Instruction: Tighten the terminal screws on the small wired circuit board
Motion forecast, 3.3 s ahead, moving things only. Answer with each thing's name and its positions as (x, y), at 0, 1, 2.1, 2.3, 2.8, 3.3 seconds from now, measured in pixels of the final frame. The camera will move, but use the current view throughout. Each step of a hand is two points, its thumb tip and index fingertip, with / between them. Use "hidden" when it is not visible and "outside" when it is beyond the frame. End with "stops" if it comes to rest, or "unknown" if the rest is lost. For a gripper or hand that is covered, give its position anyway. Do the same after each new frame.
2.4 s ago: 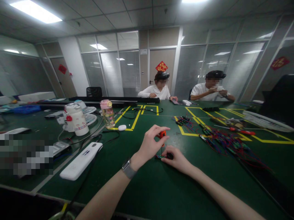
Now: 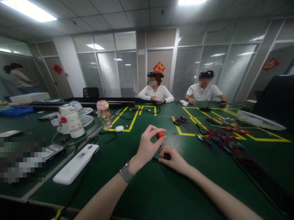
left hand: (164, 136)/(167, 131) (161, 133)/(165, 129) stops

